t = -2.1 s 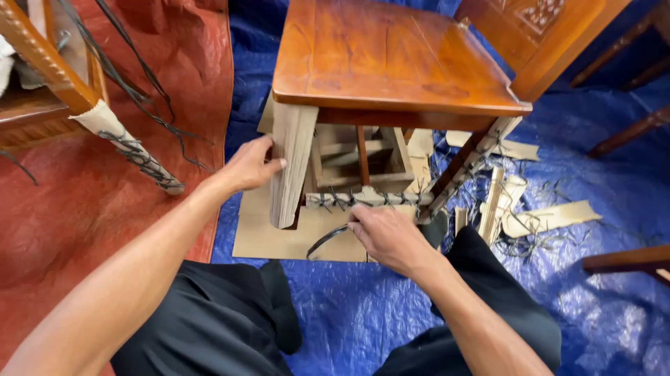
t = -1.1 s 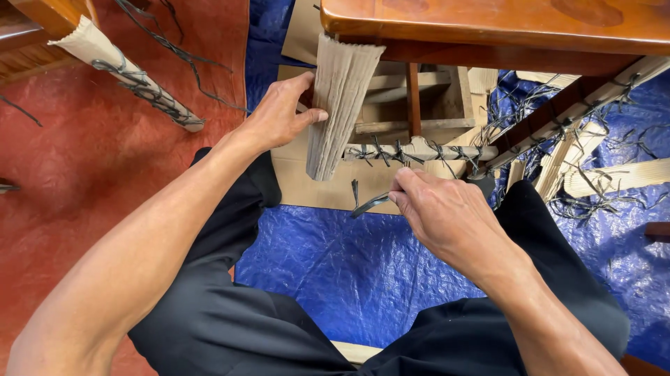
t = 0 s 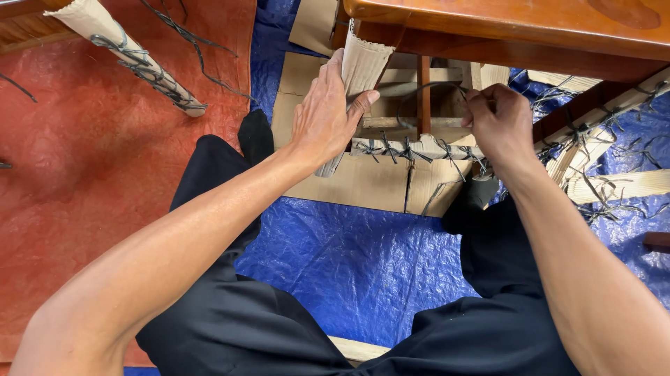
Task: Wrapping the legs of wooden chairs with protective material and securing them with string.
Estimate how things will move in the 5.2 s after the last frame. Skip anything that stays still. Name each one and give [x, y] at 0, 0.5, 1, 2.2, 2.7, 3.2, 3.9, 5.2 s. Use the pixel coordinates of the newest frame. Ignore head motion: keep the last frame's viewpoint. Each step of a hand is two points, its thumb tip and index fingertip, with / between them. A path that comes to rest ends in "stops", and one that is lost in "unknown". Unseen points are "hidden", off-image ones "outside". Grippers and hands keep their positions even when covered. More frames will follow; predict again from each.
folded corrugated cardboard strip: [354, 90] [357, 95] [357, 96] [353, 107] [357, 111] [354, 113] [350, 125] [332, 147]
dark plastic string: [440, 85] [330, 54] [337, 48] [311, 71] [340, 69] [332, 89] [379, 117] [359, 82]
left hand: [378, 94]/[338, 47] [381, 100]/[343, 49] [376, 103]/[355, 60] [340, 63]/[336, 66] [354, 84]/[344, 78] [347, 97]/[347, 87] [369, 108]/[368, 102] [347, 72]/[344, 78]
right hand: [470, 101]/[466, 106] [391, 71]/[385, 68] [369, 76]/[376, 61] [359, 79]/[392, 78] [383, 82]/[396, 92] [369, 96]/[372, 90] [370, 100]/[359, 78] [371, 97]/[369, 82]

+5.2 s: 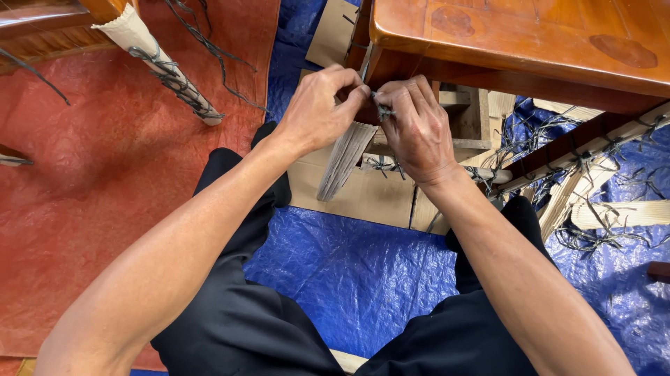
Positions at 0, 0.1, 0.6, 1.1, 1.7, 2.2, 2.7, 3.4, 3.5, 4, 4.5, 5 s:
folded corrugated cardboard strip: [347, 157] [347, 157] [347, 157] [345, 153] [368, 126] [370, 113] [368, 110] [368, 111] [369, 112] [366, 109] [367, 114] [360, 120]
dark plastic string: [375, 97] [371, 94] [345, 83] [319, 132] [312, 96] [331, 82] [332, 98] [351, 121] [353, 121] [353, 122] [357, 122] [372, 80]
left hand: [364, 87]/[361, 92] [361, 86]/[355, 89] [329, 74]/[327, 92] [337, 124]/[345, 102] [356, 85]/[345, 78] [373, 50]/[359, 46] [369, 66]/[359, 56] [368, 92]/[357, 76] [369, 92]/[358, 78] [365, 97]/[351, 81] [364, 99]/[352, 83] [365, 82]/[358, 71]
right hand: [385, 111]/[385, 97] [382, 110]/[385, 98] [392, 98]/[392, 87] [389, 119]/[394, 112] [393, 107]/[402, 104] [401, 100]/[416, 91] [384, 86]/[402, 101] [380, 90]/[400, 102] [380, 92]/[400, 103] [394, 102]/[406, 87] [390, 101]/[388, 92] [380, 89]/[386, 81]

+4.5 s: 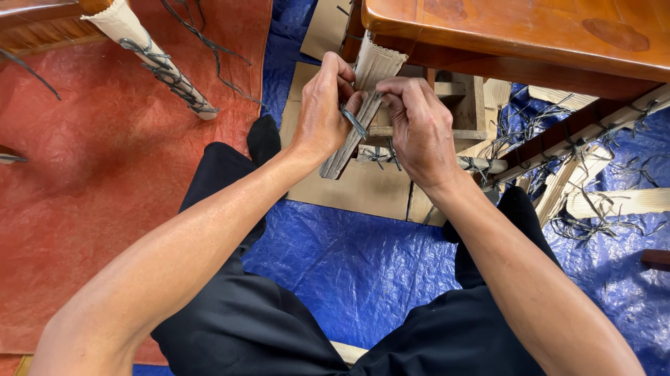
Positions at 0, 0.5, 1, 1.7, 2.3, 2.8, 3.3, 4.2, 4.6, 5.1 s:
folded corrugated cardboard strip: [363, 109] [357, 114] [377, 67] [351, 119] [345, 123] [344, 121] [359, 123] stops
dark plastic string: [354, 117] [368, 74] [377, 120] [388, 101] [383, 108] [390, 105] [384, 85] [375, 85] [382, 86] [385, 89]
left hand: [361, 93]/[348, 78] [360, 75]/[352, 64] [399, 124]/[393, 112] [349, 96]/[364, 76] [360, 81]/[354, 83] [369, 74]/[371, 94] [353, 60]/[350, 66] [356, 57]/[350, 67] [346, 69]/[344, 76] [369, 83]/[366, 88]
right hand: [386, 95]/[384, 86] [376, 83]/[382, 75] [372, 106]/[374, 89] [370, 90]/[365, 83] [376, 93]/[380, 88] [373, 91]/[381, 88] [392, 101]/[403, 100] [390, 103]/[392, 105] [406, 98]/[411, 96] [408, 95]/[409, 92]

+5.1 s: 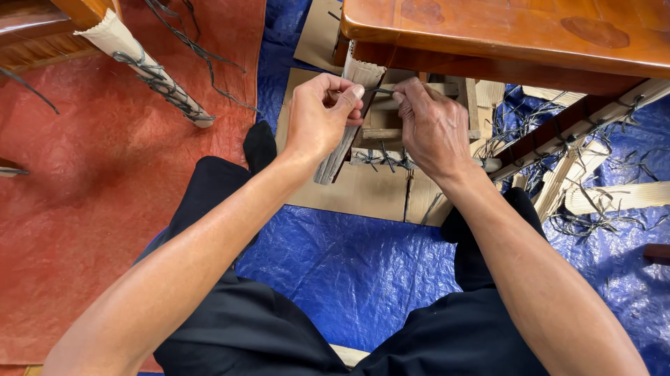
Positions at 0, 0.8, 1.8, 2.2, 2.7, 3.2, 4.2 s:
left hand: [359, 86]/[357, 90] [359, 96]/[355, 101] [370, 96]/[372, 109] [369, 97]/[371, 109] [372, 98]/[370, 102] [369, 95]/[375, 103] [372, 93]/[375, 104]
right hand: [397, 96]/[398, 93] [406, 96]/[404, 92] [388, 92]/[393, 89] [386, 92]/[396, 92] [387, 100]/[384, 108] [366, 113]/[360, 125] [374, 110]/[368, 116]

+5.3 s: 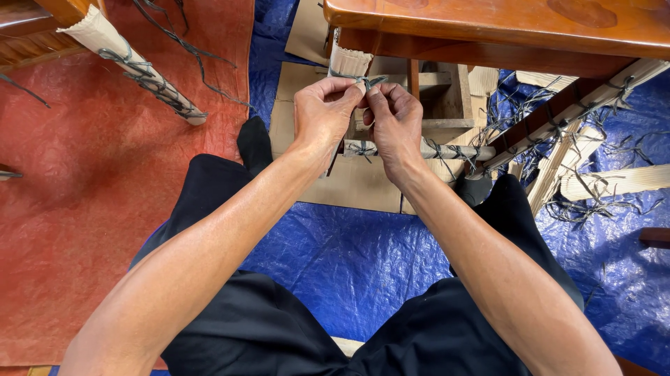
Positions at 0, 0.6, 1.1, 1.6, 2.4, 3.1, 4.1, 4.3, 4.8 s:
thin dark plastic string: hidden hidden hidden hidden hidden hidden [529, 221] [556, 180] [393, 66]
left hand: [361, 88]/[362, 86] [364, 89]/[345, 88] [365, 85]/[357, 84] [366, 82]/[360, 81] [353, 75]/[349, 75] [364, 98]/[366, 93] [394, 157]/[394, 148] [335, 141]/[332, 136] [313, 74]/[327, 41]
right hand: [372, 88]/[364, 99] [379, 77]/[369, 97] [377, 77]/[369, 99] [379, 77]/[369, 98] [383, 79]/[373, 96] [503, 138]/[496, 145] [511, 218]/[514, 220] [555, 177]/[553, 183] [391, 74]/[384, 65]

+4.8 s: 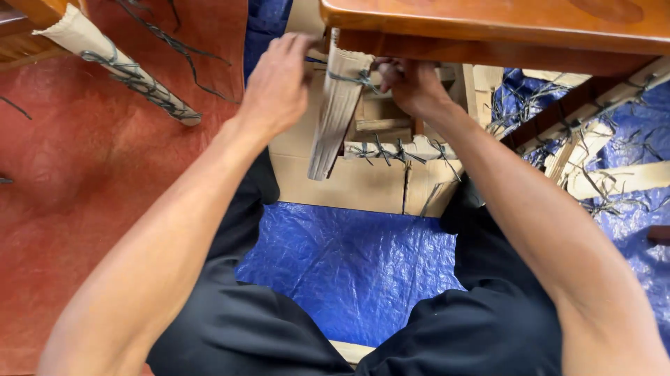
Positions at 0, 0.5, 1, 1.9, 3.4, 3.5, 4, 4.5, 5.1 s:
thin dark plastic string: [385, 63] [312, 67] [361, 115] [355, 150] [353, 104] [352, 101] [354, 105] [347, 106] [348, 106]
left hand: [300, 76]/[313, 40] [304, 61]/[297, 69] [304, 90]/[294, 94] [353, 158]/[341, 156] [316, 101]/[320, 109] [314, 99]/[317, 109] stops
right hand: [383, 71]/[376, 62] [364, 79]/[369, 77] [370, 135]/[374, 130] [337, 149]/[328, 124] [373, 102]/[381, 108] [375, 97]/[376, 101] [354, 112]/[376, 98] [356, 107]/[385, 95] [355, 107]/[367, 110]

